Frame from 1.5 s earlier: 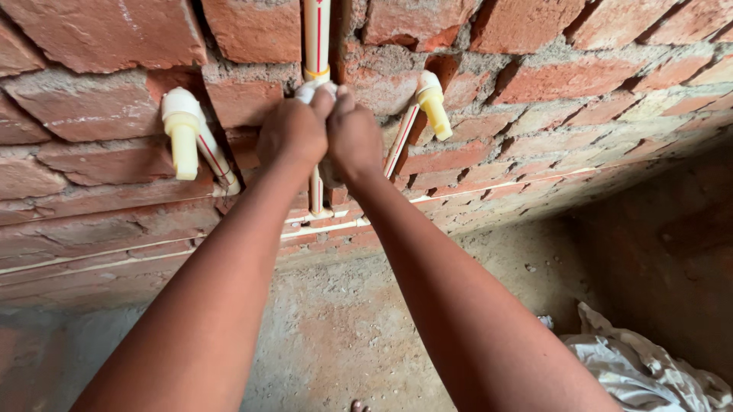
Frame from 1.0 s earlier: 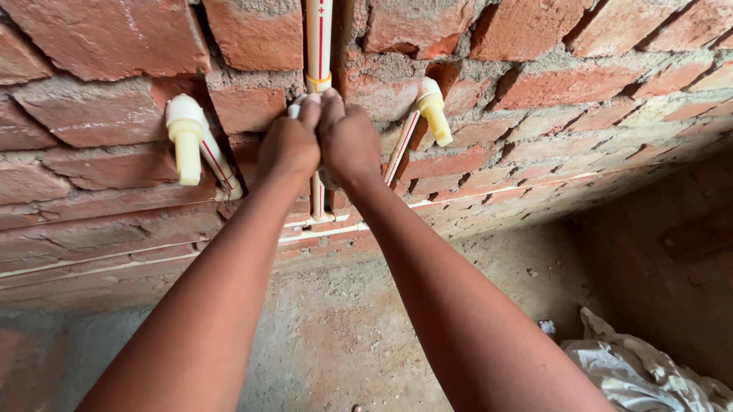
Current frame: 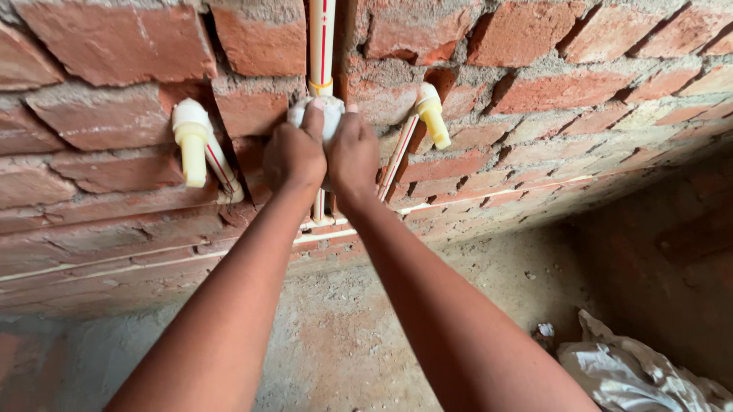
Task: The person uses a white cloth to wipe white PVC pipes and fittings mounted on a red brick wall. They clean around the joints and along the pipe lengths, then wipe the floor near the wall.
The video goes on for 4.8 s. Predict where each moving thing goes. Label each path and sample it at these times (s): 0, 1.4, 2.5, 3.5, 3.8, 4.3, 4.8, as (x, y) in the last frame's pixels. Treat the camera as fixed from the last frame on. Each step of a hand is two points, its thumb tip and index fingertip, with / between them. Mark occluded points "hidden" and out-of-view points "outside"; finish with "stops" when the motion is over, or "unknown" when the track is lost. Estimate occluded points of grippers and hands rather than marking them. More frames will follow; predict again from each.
white cloth: (325, 117) (208, 110) (225, 97) (216, 98) (207, 95) (221, 101) (221, 96)
left hand: (313, 105)/(310, 138) (193, 98)/(179, 115) (206, 90)/(222, 94) (183, 105)/(238, 131) (203, 90)/(225, 131) (202, 86)/(222, 111) (196, 88)/(228, 121)
right hand: (350, 104)/(333, 127) (214, 116)/(238, 131) (210, 100)/(246, 116) (194, 108)/(246, 120) (228, 114)/(226, 145) (215, 102)/(245, 123) (207, 96)/(236, 131)

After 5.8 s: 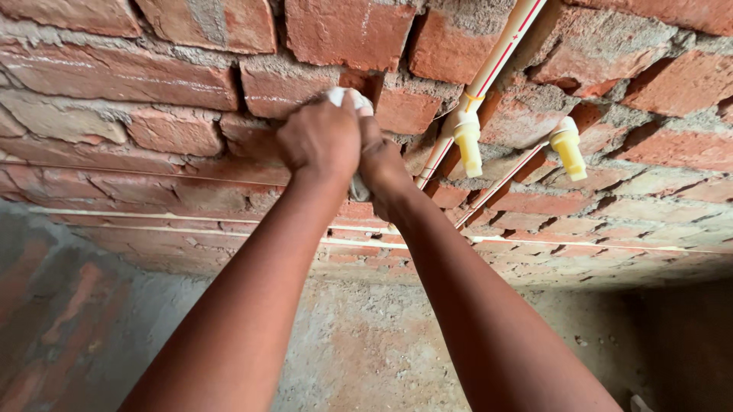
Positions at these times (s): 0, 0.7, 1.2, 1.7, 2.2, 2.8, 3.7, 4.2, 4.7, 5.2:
white cloth: (350, 102) (348, 109) (344, 103) (343, 146) (359, 176) (356, 163) (352, 118) (351, 118) (353, 117) (356, 120)
left hand: (348, 93)/(336, 137) (328, 116)/(351, 130) (359, 102)/(334, 113) (314, 159)/(336, 168) (339, 183)/(333, 184) (331, 177)/(292, 147) (357, 119)/(363, 141) (350, 116)/(349, 147) (350, 114)/(360, 149) (363, 116)/(348, 155)
right hand: (365, 113)/(340, 143) (335, 114)/(366, 134) (376, 128)/(354, 165) (327, 163)/(364, 149) (368, 189)/(381, 178) (369, 184)/(389, 159) (372, 128)/(368, 138) (369, 127)/(361, 146) (372, 121)/(372, 139) (380, 136)/(354, 158)

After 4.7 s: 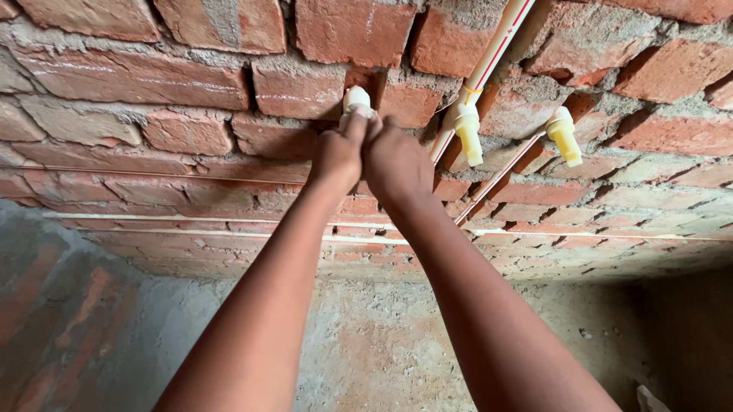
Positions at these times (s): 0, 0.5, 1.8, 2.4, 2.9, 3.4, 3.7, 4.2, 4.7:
white cloth: (361, 117) (364, 120) (359, 121) (367, 127) (365, 129) (373, 150) (356, 124) (369, 131) (355, 131)
left hand: (358, 114)/(368, 148) (371, 116)/(356, 154) (351, 117)/(361, 150) (366, 115)/(363, 161) (345, 121)/(351, 159) (370, 110)/(356, 158) (337, 116)/(360, 154) (369, 115)/(358, 158) (332, 121)/(351, 142)
right hand: (380, 120)/(379, 138) (387, 135)/(361, 157) (367, 126)/(381, 140) (387, 132)/(369, 163) (363, 127)/(382, 150) (387, 131)/(364, 167) (356, 124)/(376, 147) (388, 136)/(361, 165) (333, 133)/(377, 145)

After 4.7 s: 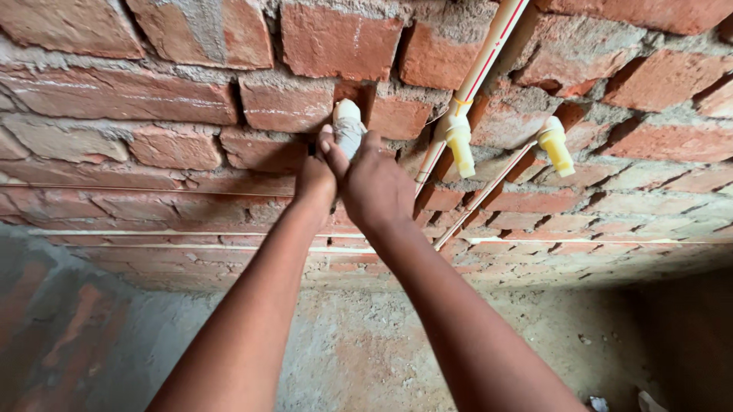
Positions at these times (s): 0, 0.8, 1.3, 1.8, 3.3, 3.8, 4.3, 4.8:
white cloth: (348, 137) (435, 129) (461, 141) (451, 146) (512, 137) (508, 132) (502, 133) (503, 138)
left hand: (324, 128)/(344, 149) (421, 148)/(402, 128) (453, 152)/(444, 119) (445, 159)/(442, 126) (486, 141)/(495, 145) (541, 135)/(515, 151) (514, 134)/(505, 152) (524, 141)/(499, 154)
right hand: (325, 141)/(370, 151) (438, 140)/(464, 143) (472, 147)/(471, 149) (460, 155)/(462, 169) (508, 150)/(525, 154) (513, 149)/(504, 164) (513, 140)/(508, 156) (498, 173)/(502, 176)

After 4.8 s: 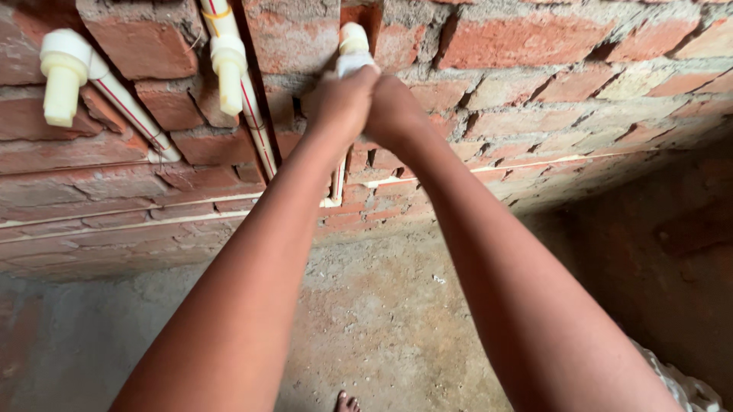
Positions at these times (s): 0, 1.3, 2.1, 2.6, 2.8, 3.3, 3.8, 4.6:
white cloth: (354, 66) (346, 99) (349, 71) (376, 136) (350, 128) (361, 120) (344, 141) (353, 128)
left hand: (373, 68)/(361, 89) (346, 69)/(360, 97) (337, 72)/(366, 82) (366, 78)/(352, 97) (360, 68)/(366, 93) (364, 71)/(363, 88) (354, 72)/(355, 109) (369, 71)/(369, 99)
right hand: (355, 111)/(364, 114) (350, 113)/(362, 117) (348, 96)/(358, 90) (351, 93)/(354, 119) (346, 107)/(355, 124) (342, 91)/(349, 117) (345, 100)/(361, 122) (342, 105)/(354, 127)

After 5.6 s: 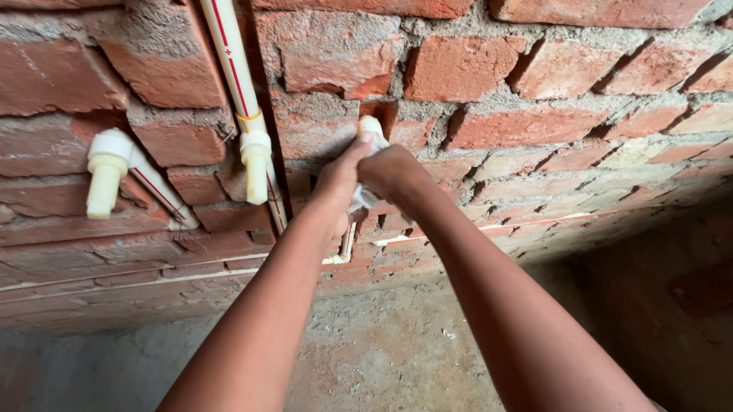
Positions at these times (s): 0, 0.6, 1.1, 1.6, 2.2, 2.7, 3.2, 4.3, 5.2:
white cloth: (364, 192) (374, 193) (344, 199) (366, 184) (357, 188) (346, 193) (361, 181) (345, 185) (339, 193)
left hand: (367, 137)/(376, 165) (368, 133)/(359, 160) (343, 134)/(357, 170) (361, 135)/(358, 162) (361, 137)/(364, 168) (348, 135)/(361, 165) (379, 138)/(370, 155) (350, 131)/(361, 155) (347, 138)/(356, 160)
right hand: (357, 160)/(370, 183) (354, 151)/(349, 172) (346, 155)/(365, 172) (347, 155)/(349, 179) (348, 168)/(355, 188) (344, 160)/(364, 173) (350, 160)/(349, 175) (347, 154)/(365, 167) (340, 163)/(356, 179)

